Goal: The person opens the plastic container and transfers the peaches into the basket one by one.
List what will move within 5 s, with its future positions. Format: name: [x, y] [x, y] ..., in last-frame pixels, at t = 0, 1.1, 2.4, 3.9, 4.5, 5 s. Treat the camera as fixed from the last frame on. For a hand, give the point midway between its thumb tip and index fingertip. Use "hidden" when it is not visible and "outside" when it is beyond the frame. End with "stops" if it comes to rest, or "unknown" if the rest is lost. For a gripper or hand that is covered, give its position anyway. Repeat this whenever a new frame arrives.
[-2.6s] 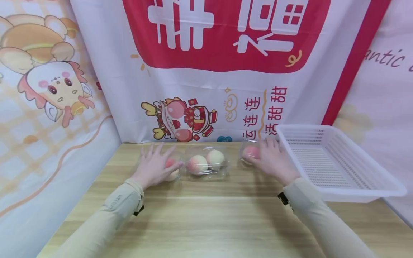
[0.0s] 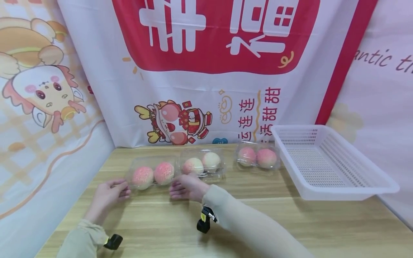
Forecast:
clear plastic clamshell container: [153, 175] [149, 176] [179, 170] [206, 193] [206, 196] [208, 198]
pink peach: [165, 173] [160, 175] [191, 168] [217, 190] [216, 193] [218, 194]
left hand: [123, 182] [119, 183] [147, 180] [176, 201] [177, 204] [179, 207]
right hand: [169, 182] [163, 183] [200, 184] [228, 204] [227, 206] [242, 196]

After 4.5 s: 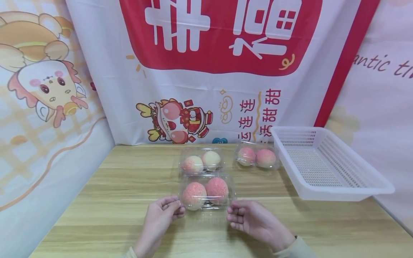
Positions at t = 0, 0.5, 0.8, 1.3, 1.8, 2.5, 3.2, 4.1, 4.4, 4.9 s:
left hand: [178, 201] [180, 204] [180, 204] [181, 204] [186, 203] [186, 201] [187, 202] [188, 201] stops
right hand: [227, 204] [242, 194] [242, 193] [245, 184] [217, 190] [208, 196] stops

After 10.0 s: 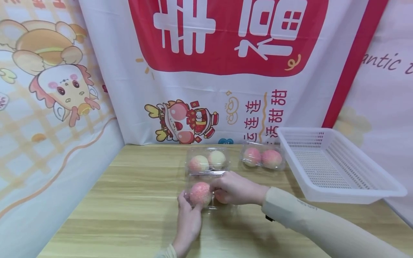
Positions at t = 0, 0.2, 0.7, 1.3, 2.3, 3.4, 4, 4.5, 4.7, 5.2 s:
right hand: [212, 194] [213, 189] [210, 171] [213, 141] [216, 141] [218, 145] [222, 156] [229, 174] [226, 181] [226, 188]

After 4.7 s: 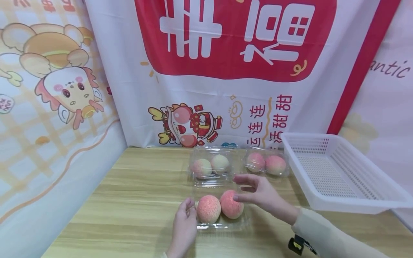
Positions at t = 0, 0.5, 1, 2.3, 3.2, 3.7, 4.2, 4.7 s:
pink peach: [232, 204] [232, 204] [230, 205] [230, 207] [230, 207] [230, 204] [231, 200] [233, 188]
right hand: [231, 187] [230, 194] [226, 201] [223, 205] [223, 204] [224, 202] [225, 197] [227, 182]

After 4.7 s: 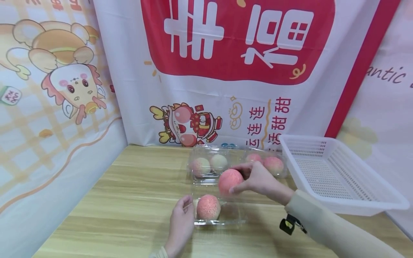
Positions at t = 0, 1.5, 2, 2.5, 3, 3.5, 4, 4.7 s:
pink peach: [231, 183] hidden hidden hidden [316, 194] stops

